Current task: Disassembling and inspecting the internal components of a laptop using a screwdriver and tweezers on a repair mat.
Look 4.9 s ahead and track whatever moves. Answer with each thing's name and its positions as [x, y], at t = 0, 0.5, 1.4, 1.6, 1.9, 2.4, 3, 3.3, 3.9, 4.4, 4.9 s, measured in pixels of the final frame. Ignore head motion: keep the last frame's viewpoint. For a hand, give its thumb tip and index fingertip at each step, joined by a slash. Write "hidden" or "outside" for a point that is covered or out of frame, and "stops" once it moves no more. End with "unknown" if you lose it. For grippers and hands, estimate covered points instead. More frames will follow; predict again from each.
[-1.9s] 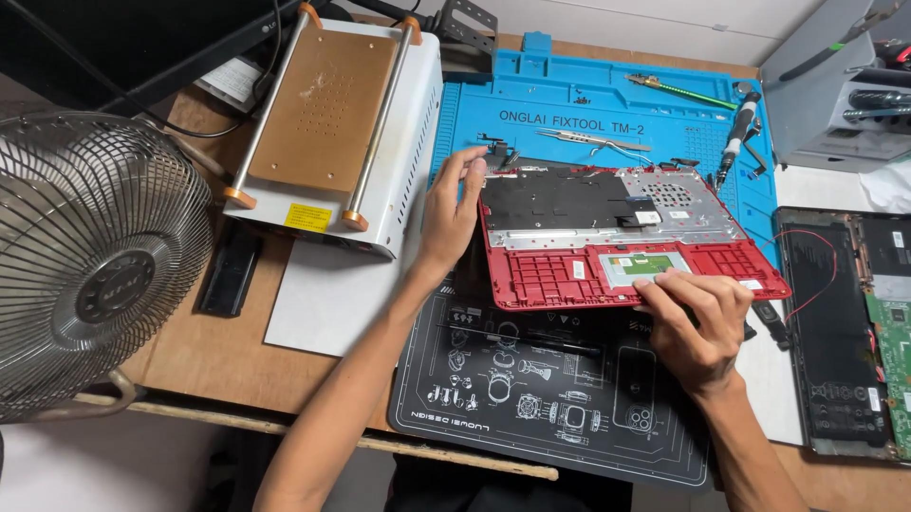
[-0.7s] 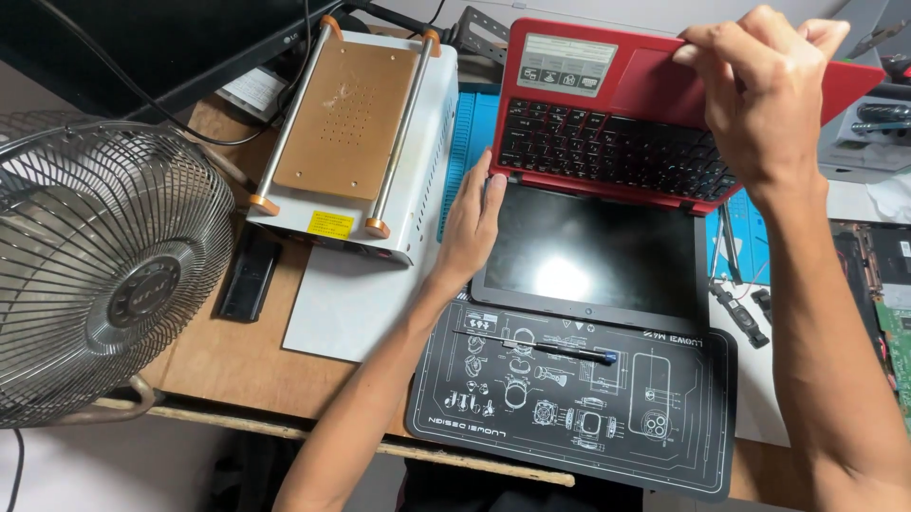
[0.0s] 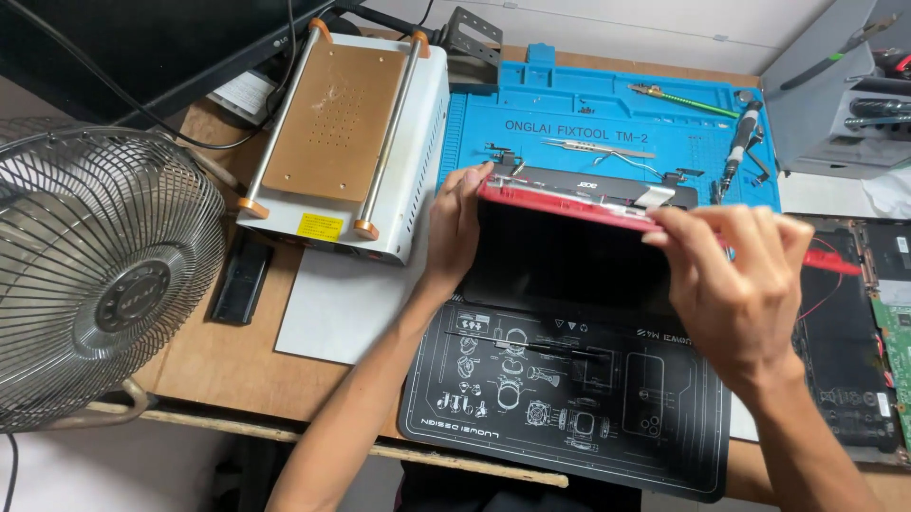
red laptop palmrest with keyboard: [643, 222] [621, 258] [612, 272] [612, 274] [615, 275] [633, 220] [629, 199] [626, 193] [630, 196] [622, 198] [596, 221]
left hand: [467, 177]/[491, 164] [483, 181]/[499, 174] [505, 215]/[510, 186] [503, 215]/[508, 186] [500, 219]/[496, 183] [505, 218]/[512, 173] [514, 213]/[506, 162] [513, 212]/[504, 159] [514, 215]/[504, 161] [500, 212]/[497, 161] [467, 201]/[479, 169]
right hand: [648, 218]/[656, 215] [621, 317]/[627, 289] [594, 349]/[604, 314] [589, 354]/[599, 319] [587, 369]/[595, 335] [645, 309]/[670, 283] [653, 301]/[644, 306] [675, 288]/[653, 289] [673, 290]/[656, 285] [703, 285]/[673, 282] [762, 278]/[696, 253]

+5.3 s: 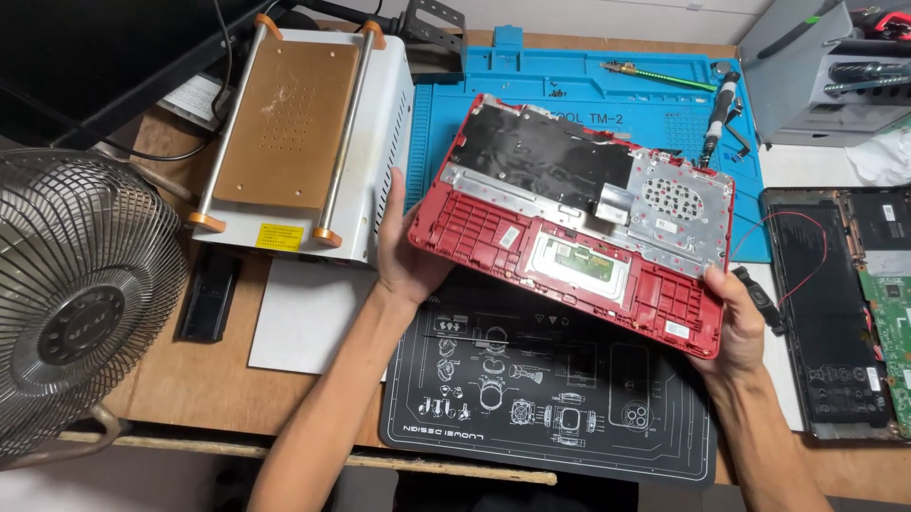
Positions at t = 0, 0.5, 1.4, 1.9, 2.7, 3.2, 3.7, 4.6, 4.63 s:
red laptop palmrest with keyboard: [578, 222] [574, 195] [539, 199] [538, 226] [534, 235] stops
black precision screwdriver with blue cap: [521, 346] [521, 346] [553, 373] [702, 223] [548, 134] [554, 135] [558, 155] stops
left hand: [395, 172]/[471, 181] [500, 236]/[509, 203] [454, 199]/[468, 184] [461, 203]/[473, 192] [495, 219]/[499, 209] [498, 218]/[500, 205] [497, 219]/[496, 218] [496, 217]/[465, 243] [496, 217]/[465, 242]
right hand: [710, 269]/[673, 240] [644, 306]/[636, 261] [593, 389]/[608, 375] [678, 238]/[682, 206] [550, 134]/[557, 114] [556, 126]/[574, 111] [553, 155]/[577, 139] [558, 121]/[551, 85] [557, 123]/[566, 77]

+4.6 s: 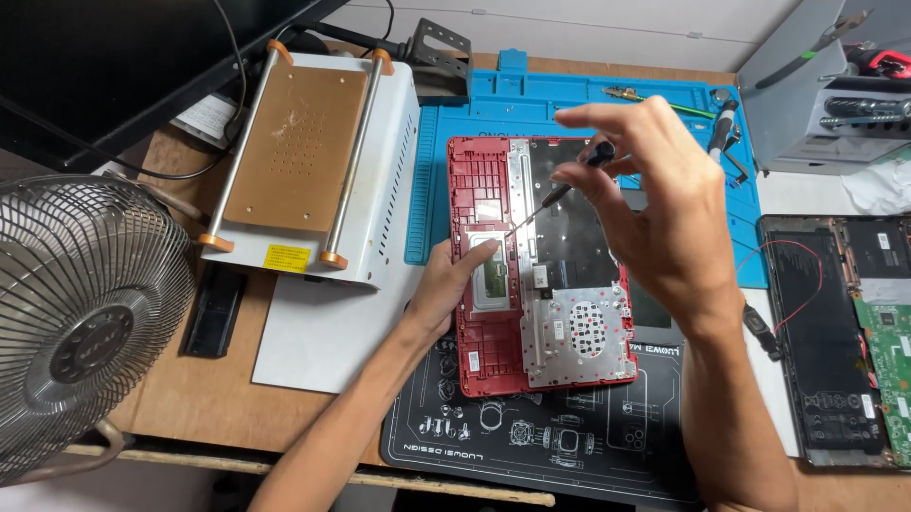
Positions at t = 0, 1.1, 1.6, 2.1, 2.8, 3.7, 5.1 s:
red laptop palmrest with keyboard: [539, 265] [544, 263] [549, 267] [550, 273] stops
black precision screwdriver with blue cap: [558, 193] [540, 192] [543, 194] [540, 196] [538, 196] [558, 179] [574, 204]
left hand: [498, 242]/[467, 266] [494, 237]/[495, 236] [496, 239]/[451, 176] [499, 242]/[514, 225] [507, 246]/[517, 231] [514, 251]/[520, 248] [511, 247]/[522, 247]
right hand: [559, 167]/[568, 124] [542, 181]/[583, 144] [562, 170]/[579, 153] [553, 176]/[573, 151] [540, 194]/[570, 146] [577, 158]/[611, 119] [536, 193]/[512, 164]

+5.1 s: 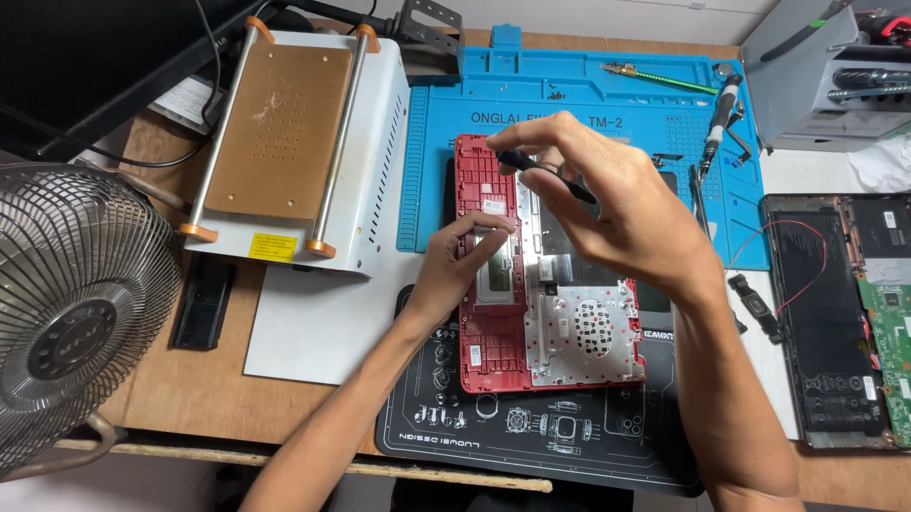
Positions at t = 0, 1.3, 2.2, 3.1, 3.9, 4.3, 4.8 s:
black precision screwdriver with blue cap: [567, 185] [581, 208] [576, 203] [601, 197] [770, 135] [740, 141] [731, 139]
left hand: [504, 232]/[515, 232] [509, 237]/[513, 237] [501, 231]/[511, 222] [503, 229]/[503, 181] [498, 234]/[499, 188] stops
right hand: [526, 174]/[500, 143] [511, 249]/[493, 231] [517, 231]/[505, 215] [534, 217]/[527, 189] [691, 122]/[700, 121] [676, 130]/[684, 125] [668, 121]/[681, 116]

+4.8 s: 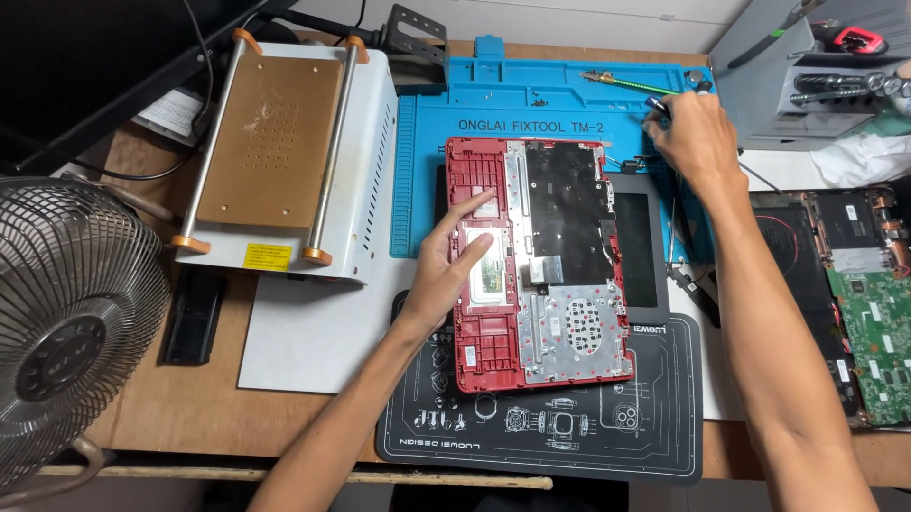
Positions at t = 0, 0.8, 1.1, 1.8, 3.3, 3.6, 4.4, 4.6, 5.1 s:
black precision screwdriver with blue cap: [707, 142] [723, 147] [711, 146] [728, 140] [617, 244] [612, 251] [600, 234] [589, 228] [578, 216]
left hand: [492, 236]/[492, 192] [496, 237]/[495, 193] [494, 237]/[495, 193] [493, 237]/[492, 193] [498, 238]/[501, 195] [499, 237]/[502, 196] [493, 240]/[476, 174] [494, 241]/[479, 177] [494, 242]/[484, 181]
right hand: [648, 127]/[660, 121] [674, 134]/[674, 134] [656, 132]/[666, 122] [669, 126]/[678, 121] [627, 264]/[615, 244] [615, 276]/[612, 249] [615, 252]/[606, 225] [605, 243]/[595, 217] [588, 221]/[586, 205]

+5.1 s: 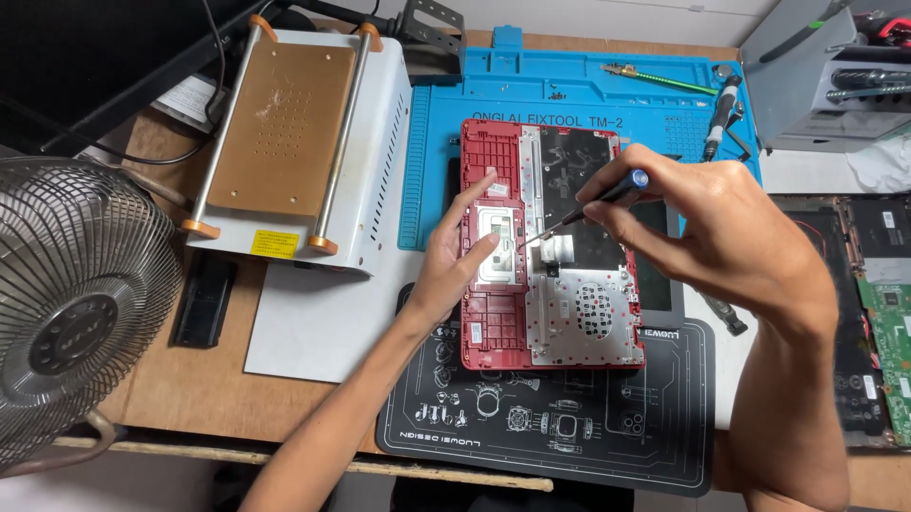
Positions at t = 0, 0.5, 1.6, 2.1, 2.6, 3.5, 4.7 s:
black precision screwdriver with blue cap: [584, 212] [586, 189] [553, 207] [548, 195] [549, 198] [546, 200] [560, 180]
left hand: [499, 237]/[492, 174] [499, 239]/[497, 179] [498, 236]/[504, 186] [495, 231]/[503, 189] [499, 230]/[511, 204] [511, 237]/[518, 218] [514, 238]/[519, 232]
right hand: [593, 218]/[592, 201] [595, 181]/[602, 173] [543, 205]/[538, 160] [559, 166]/[593, 137] [550, 184]/[592, 146] [553, 183]/[591, 144] [580, 171]/[618, 131]

